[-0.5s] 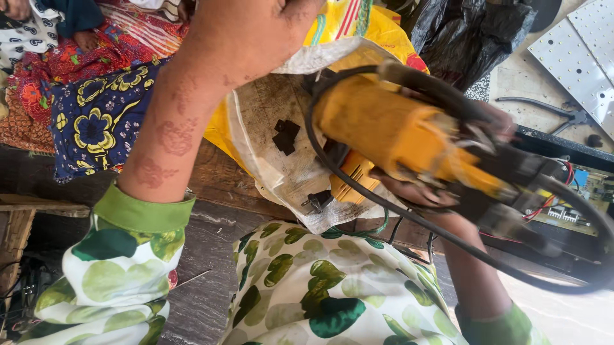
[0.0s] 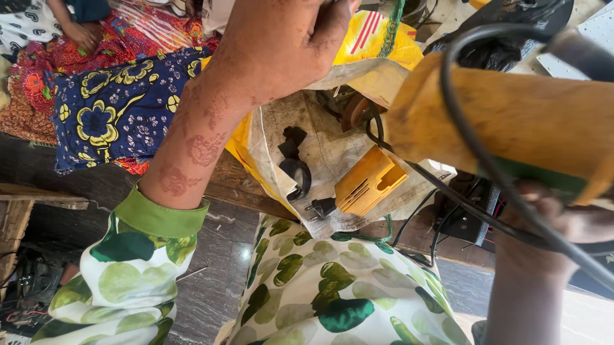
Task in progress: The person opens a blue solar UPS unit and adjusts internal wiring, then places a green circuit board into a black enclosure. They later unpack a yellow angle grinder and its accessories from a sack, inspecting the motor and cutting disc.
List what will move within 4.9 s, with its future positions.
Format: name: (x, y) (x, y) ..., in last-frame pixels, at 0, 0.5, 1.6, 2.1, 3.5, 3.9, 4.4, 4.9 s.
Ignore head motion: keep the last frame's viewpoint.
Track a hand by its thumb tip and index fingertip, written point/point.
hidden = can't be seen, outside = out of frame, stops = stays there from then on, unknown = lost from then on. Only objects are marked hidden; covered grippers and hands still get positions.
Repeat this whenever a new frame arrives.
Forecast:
yellow and white woven sack: (331, 134) (337, 131) (286, 127) (286, 127) (301, 110) (313, 109) (315, 100) (315, 46)
yellow angle grinder body with cord: (508, 129) (501, 194) (433, 171) (500, 140) outside (604, 230) (476, 188) (349, 173)
left hand: (334, 5)/(333, 7) (380, 29)/outside (432, 217)/(385, 113) (480, 198)/(457, 37) (373, 193)/(378, 165) (441, 49)/(477, 11) (450, 10)/outside (389, 130)/(458, 94)
right hand: (581, 177)/(568, 170) (553, 201)/(549, 187) (421, 212)/(422, 177) (427, 248)/(439, 197) outside outside (441, 236)/(440, 156) (350, 131)/(359, 110)

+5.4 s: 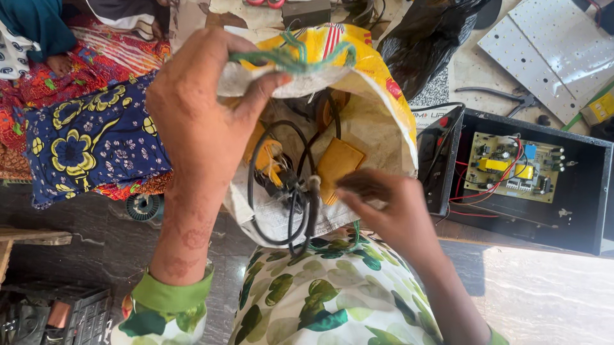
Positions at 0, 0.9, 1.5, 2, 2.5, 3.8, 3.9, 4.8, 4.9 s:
yellow and white woven sack: (312, 134) (361, 196) (333, 337) outside outside (228, 310) (227, 297) (244, 339) (250, 341)
yellow angle grinder body with cord: (267, 158) (268, 217) outside outside outside (202, 334) (206, 314) hidden hidden
yellow vented grinder rear cover: (339, 168) (354, 216) (330, 344) outside outside (227, 327) (239, 310) outside outside
grinder gear head with cutting disc: (324, 107) (337, 161) (304, 305) outside outside (219, 318) (229, 303) outside outside
right hand: (343, 198)/(342, 181) (481, 190)/(485, 216) (480, 292)/(445, 252) outside outside (280, 274)/(289, 280) (287, 278)/(296, 284) outside outside

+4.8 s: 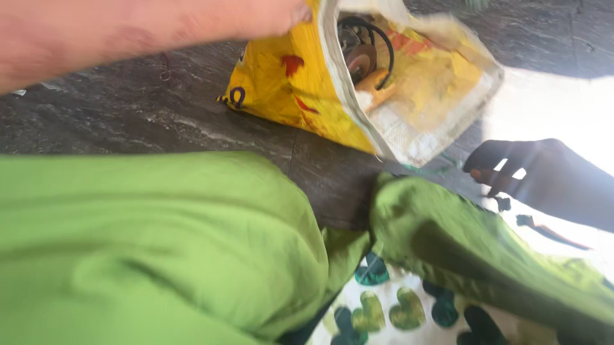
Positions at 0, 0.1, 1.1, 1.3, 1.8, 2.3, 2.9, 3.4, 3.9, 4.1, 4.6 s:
yellow and white woven sack: (360, 81) (375, 89) (362, 68) (390, 79) (368, 94) (358, 85) (346, 96) (334, 120) (349, 130) (355, 144) (307, 116)
yellow angle grinder body with cord: hidden hidden hidden hidden (293, 54) (285, 63) (334, 126) (419, 164) (483, 155) (499, 147) (548, 27)
yellow vented grinder rear cover: (376, 91) (376, 91) (376, 91) (376, 91) (376, 91) (376, 91) (376, 91) (376, 91) (421, 201) (441, 221) (446, 172)
left hand: (333, 50)/(320, 44) (352, 85)/(342, 76) (339, 47)/(316, 18) (336, 61)/outside (276, 22)/outside (257, 61)/outside (290, 57)/(349, 12) (294, 50)/outside (332, 57)/(392, 19) (363, 65)/(403, 29) unknown
right hand: (476, 171)/(474, 171) (505, 165)/(501, 162) (444, 174)/(452, 145) (376, 180)/(384, 176) (325, 196)/(328, 191) (259, 87)/(273, 35) (378, 164)/(381, 142) (520, 195)/(537, 172) (443, 125)/(450, 102) (454, 123)/(460, 103) (491, 131)/(495, 112)

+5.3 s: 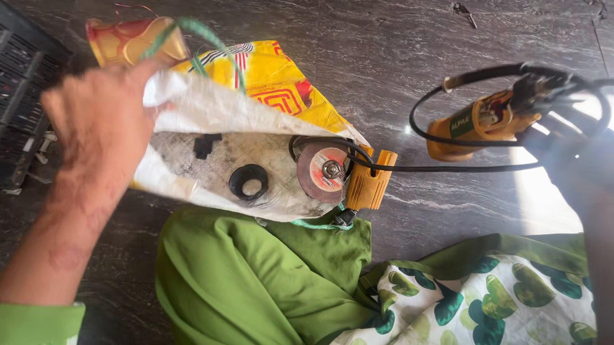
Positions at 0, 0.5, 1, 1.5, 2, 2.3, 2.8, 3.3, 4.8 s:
yellow and white woven sack: (245, 139) (252, 143) (252, 144) (248, 144) (255, 141) (256, 139) (259, 139) (258, 139) (246, 121)
yellow angle grinder body with cord: (477, 125) (485, 136) stops
yellow vented grinder rear cover: (369, 179) (420, 265) stops
grinder gear head with cutting disc: (324, 170) (324, 170) (324, 170) (334, 156) (341, 182) (425, 203) (406, 244) (465, 195) (465, 195)
motor armature with white fan: hidden hidden hidden hidden (324, 155) (324, 155) (324, 155) (324, 155) (433, 208)
left hand: (169, 105)/(159, 67) (216, 121)/(205, 91) (231, 129)/(214, 97) (246, 127)/(231, 91) (244, 109)/(230, 76) (240, 105)/(227, 71) (237, 101)/(223, 68) (239, 108)/(224, 72) (223, 48)/(214, 29)
right hand: (557, 164)/(555, 144) (567, 173)/(558, 154) (478, 193)/(544, 171) (327, 182)/(316, 155) (357, 208)/(348, 176) (419, 224)/(435, 191) (420, 266)/(418, 234) (410, 219)/(423, 196) (445, 226)/(448, 212)

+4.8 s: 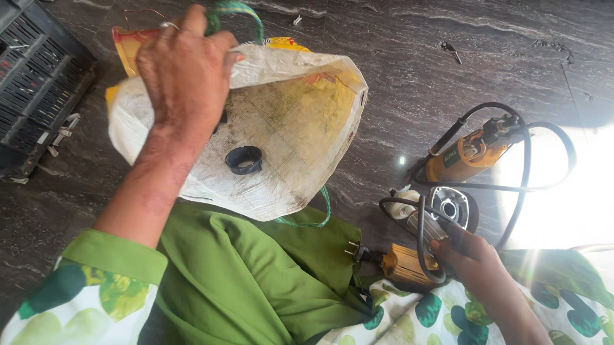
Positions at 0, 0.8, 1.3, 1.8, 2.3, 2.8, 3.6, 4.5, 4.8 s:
yellow and white woven sack: (249, 129) hidden hidden (102, 211) (107, 198) (112, 222) stops
motor armature with white fan: (422, 222) (418, 237) (439, 226) (423, 229) (422, 229) (411, 218) (351, 183) (363, 196) (359, 190)
right hand: (433, 241)/(437, 229) (445, 258)/(439, 242) (458, 251)/(457, 229) (452, 250)/(435, 248) (447, 257)/(416, 247) (434, 252)/(424, 223) (385, 206)/(387, 181) (427, 194)/(409, 211) (385, 209)/(387, 187)

